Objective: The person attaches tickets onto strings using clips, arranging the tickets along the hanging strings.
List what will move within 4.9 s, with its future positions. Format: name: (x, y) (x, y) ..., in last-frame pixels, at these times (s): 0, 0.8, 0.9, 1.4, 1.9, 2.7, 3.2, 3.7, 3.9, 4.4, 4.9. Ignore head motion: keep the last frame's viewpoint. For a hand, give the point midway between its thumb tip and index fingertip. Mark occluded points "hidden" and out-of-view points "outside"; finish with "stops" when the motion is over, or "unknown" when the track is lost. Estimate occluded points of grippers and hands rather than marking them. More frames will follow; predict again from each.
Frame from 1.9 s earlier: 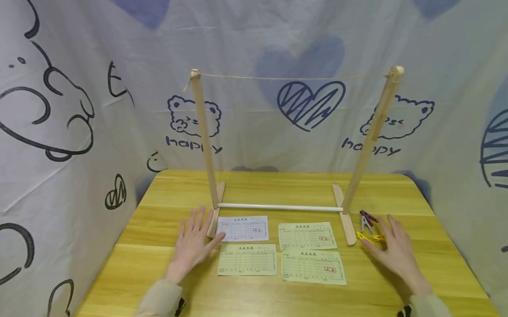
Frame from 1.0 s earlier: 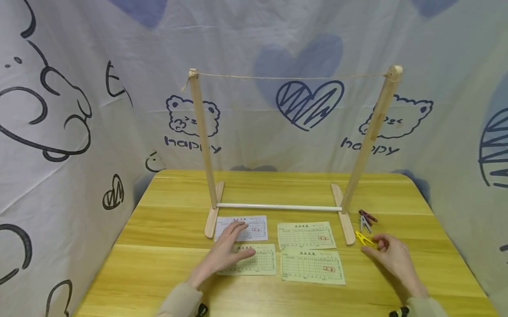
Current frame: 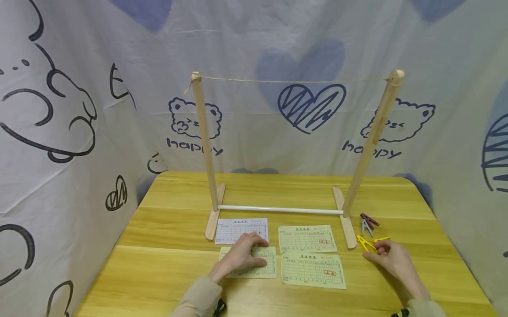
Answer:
pale green paper ticket: (248, 263) (246, 264) (246, 264) (246, 264) (246, 264) (246, 264) (246, 263) (246, 256) (246, 254) (247, 247) (250, 241)
yellow clothespin: (366, 243) (365, 243) (366, 244) (365, 244) (366, 244) (367, 242) (370, 232) (367, 224) (365, 220) (355, 213) (345, 200)
left hand: (265, 249) (264, 251) (263, 251) (263, 253) (264, 252) (264, 250) (261, 244) (257, 235) (255, 231) (254, 224) (256, 218)
right hand: (362, 245) (362, 246) (362, 246) (362, 246) (361, 247) (364, 243) (365, 235) (365, 226) (362, 223) (353, 216) (342, 207)

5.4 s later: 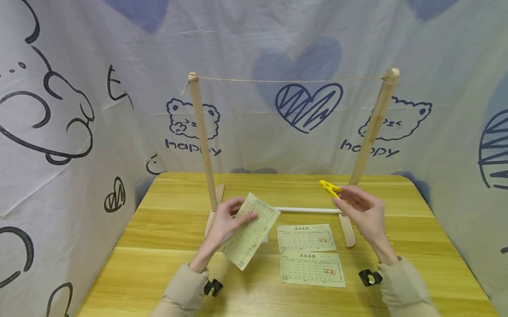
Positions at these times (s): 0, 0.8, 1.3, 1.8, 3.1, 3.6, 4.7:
pale green paper ticket: (250, 231) (244, 207) (241, 191) (236, 177) (228, 146) (225, 138) (224, 128)
yellow clothespin: (330, 189) (313, 173) (302, 157) (295, 140) (261, 89) (249, 72) (223, 61)
left hand: (254, 207) (244, 184) (232, 170) (226, 159) (215, 129) (208, 122) (207, 110)
right hand: (331, 193) (317, 168) (306, 153) (295, 138) (261, 89) (249, 71) (222, 58)

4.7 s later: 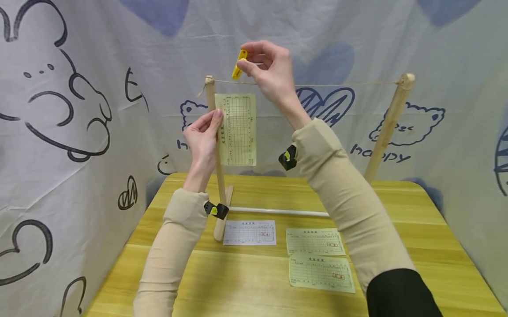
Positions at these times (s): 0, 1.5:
yellow clothespin: (240, 64) (235, 76)

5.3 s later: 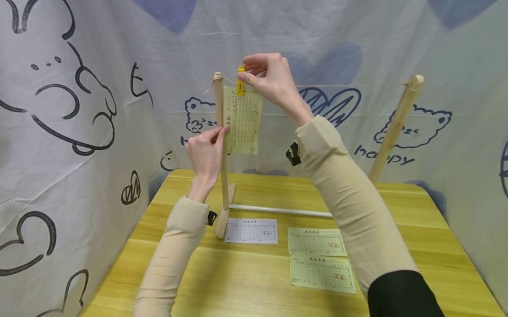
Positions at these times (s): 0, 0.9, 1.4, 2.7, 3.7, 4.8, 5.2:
left hand: (227, 130) (227, 150) (229, 164) (247, 198) (257, 218) (261, 222) (261, 223)
right hand: (240, 74) (253, 79) (266, 96) (306, 165) (329, 201) (372, 228) (385, 235)

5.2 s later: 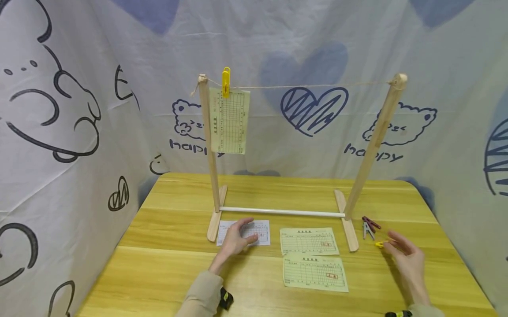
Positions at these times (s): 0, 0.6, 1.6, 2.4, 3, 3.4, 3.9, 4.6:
right hand: (376, 231) (381, 241) (385, 244) stops

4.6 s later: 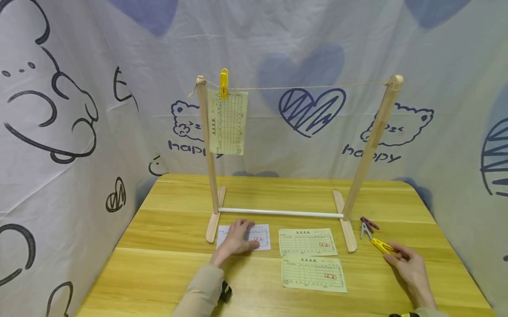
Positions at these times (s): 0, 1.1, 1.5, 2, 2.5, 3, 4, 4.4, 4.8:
yellow clothespin: (382, 246) (382, 247) (382, 246) (382, 247) (382, 246) (382, 242) (384, 237) (383, 233) (384, 226)
left hand: (255, 229) (259, 228) (257, 232) (257, 232) (258, 231) (256, 230) (256, 220) (254, 216) (253, 210)
right hand: (380, 245) (379, 246) (379, 246) (379, 245) (379, 244) (379, 241) (379, 232) (382, 226) (385, 217)

